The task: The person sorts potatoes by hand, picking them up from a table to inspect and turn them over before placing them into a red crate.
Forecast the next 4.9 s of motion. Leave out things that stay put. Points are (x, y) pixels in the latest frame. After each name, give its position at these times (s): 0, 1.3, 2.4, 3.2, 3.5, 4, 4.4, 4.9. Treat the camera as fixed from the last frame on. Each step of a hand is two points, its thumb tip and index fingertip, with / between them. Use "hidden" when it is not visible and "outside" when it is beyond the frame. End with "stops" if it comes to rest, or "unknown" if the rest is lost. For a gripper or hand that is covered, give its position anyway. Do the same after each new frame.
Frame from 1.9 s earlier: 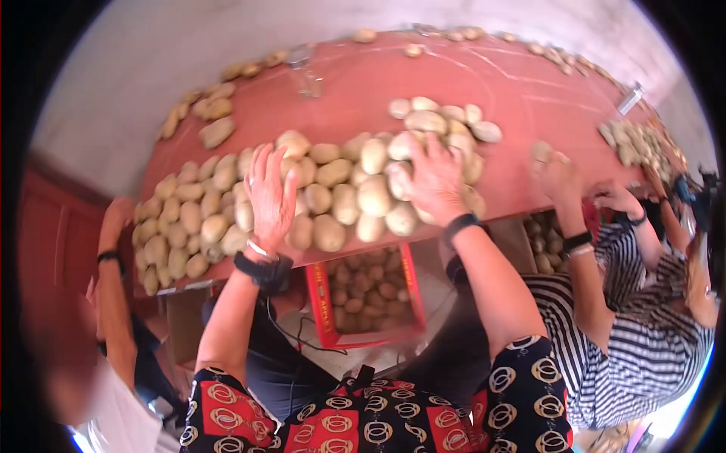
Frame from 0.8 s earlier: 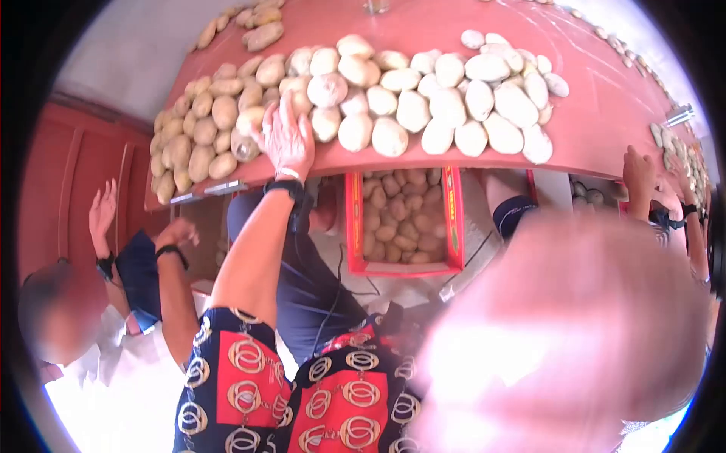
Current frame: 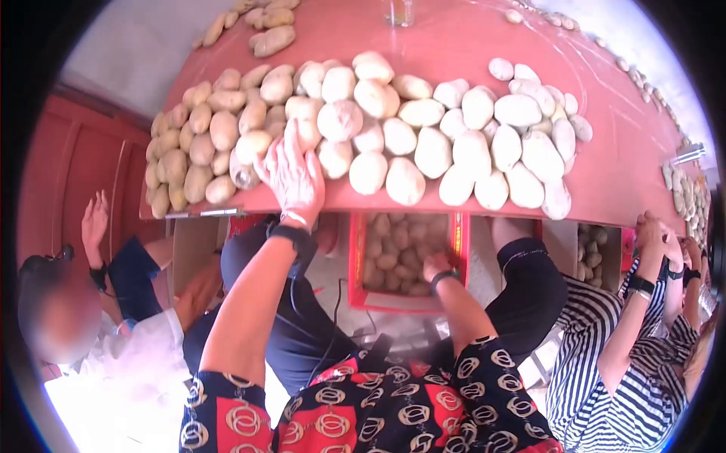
pale oval potato: hidden (403, 201) hidden (405, 83) stops
smooth egg-shaped potato: hidden hidden hidden hidden hidden hidden (415, 228) (459, 67)
right hand: (424, 259)/(431, 255) (420, 208)/(412, 173) (380, 138)/(373, 121) (382, 253)/(383, 239) (380, 254)/(382, 245) (382, 271)/(379, 255) (426, 218)/(391, 205) (449, 68)/(454, 44)

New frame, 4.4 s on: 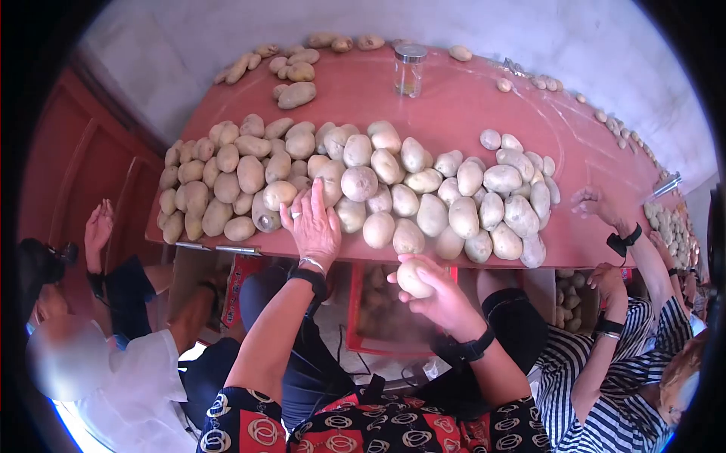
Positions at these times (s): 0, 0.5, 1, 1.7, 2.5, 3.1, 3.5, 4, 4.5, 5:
smooth egg-shaped potato: (415, 277) (458, 141) (465, 175) stops
roundish speckled potato: hidden hidden hidden hidden hidden hidden hidden hidden (451, 319) (445, 185)
left hand: (329, 211)/(315, 178) (331, 211)/(316, 179) (329, 209)/(317, 178) (329, 209)/(318, 178) (329, 208)/(317, 180) (430, 319)/(433, 319) (425, 330)/(426, 327) (432, 325)/(426, 320) (455, 334)/(462, 309) (452, 191)/(435, 165)
right hand: (430, 267)/(400, 257) (452, 146)/(457, 124) (470, 167)/(475, 156) (516, 212)/(545, 195) (513, 221)/(535, 196) stops

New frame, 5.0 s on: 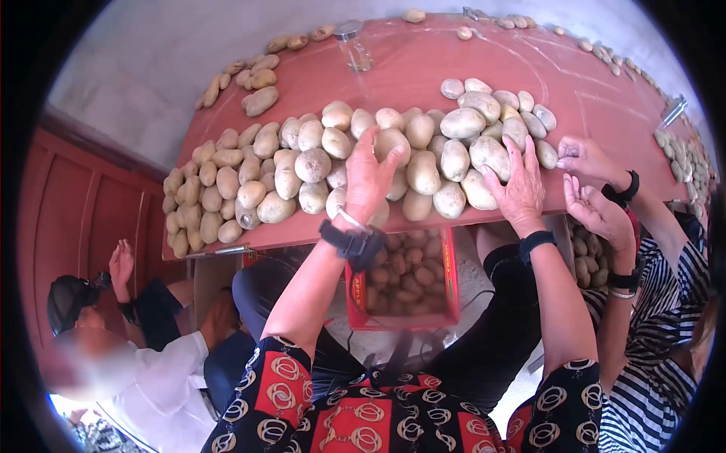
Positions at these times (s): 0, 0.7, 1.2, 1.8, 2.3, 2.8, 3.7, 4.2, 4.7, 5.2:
large tan potato: hidden hidden hidden hidden hidden (413, 272) (360, 140) (366, 151) stops
left hand: (397, 149)/(376, 128) (390, 153)/(380, 137) (410, 258)/(415, 256) (193, 267)/(182, 258) (236, 253)/(231, 248) (419, 276)/(425, 257) (373, 150)/(351, 124) (367, 162)/(361, 130) (374, 178)/(368, 155) (393, 249)/(396, 238)

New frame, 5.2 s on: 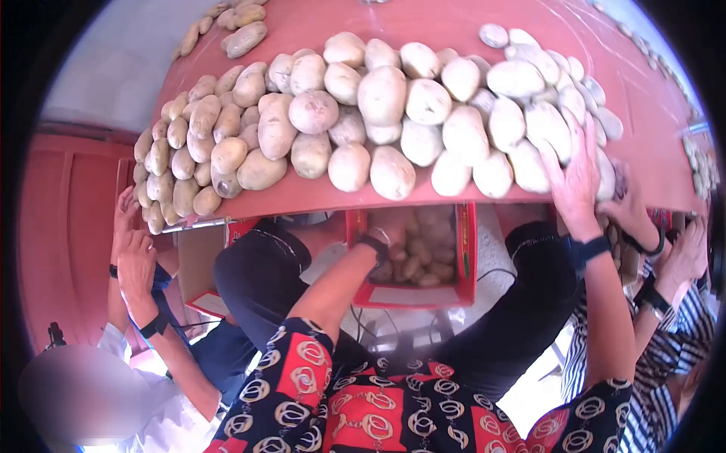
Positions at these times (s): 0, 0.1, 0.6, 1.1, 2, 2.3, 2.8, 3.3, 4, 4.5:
oval potato with dark marks: hidden hidden hidden (457, 257) (355, 162) (352, 152) (347, 134) stops
pale round potato: hidden hidden hidden hidden hidden hidden hidden hidden (460, 248) (407, 143)
left hand: (401, 214)/(405, 201) (401, 214)/(404, 205) (399, 221)/(399, 215) (463, 267)/(465, 250) (362, 148)/(379, 112) (379, 173)/(378, 130) (397, 246)/(396, 225) (400, 240)/(395, 221) (471, 268)/(472, 224) (415, 159)/(418, 111)

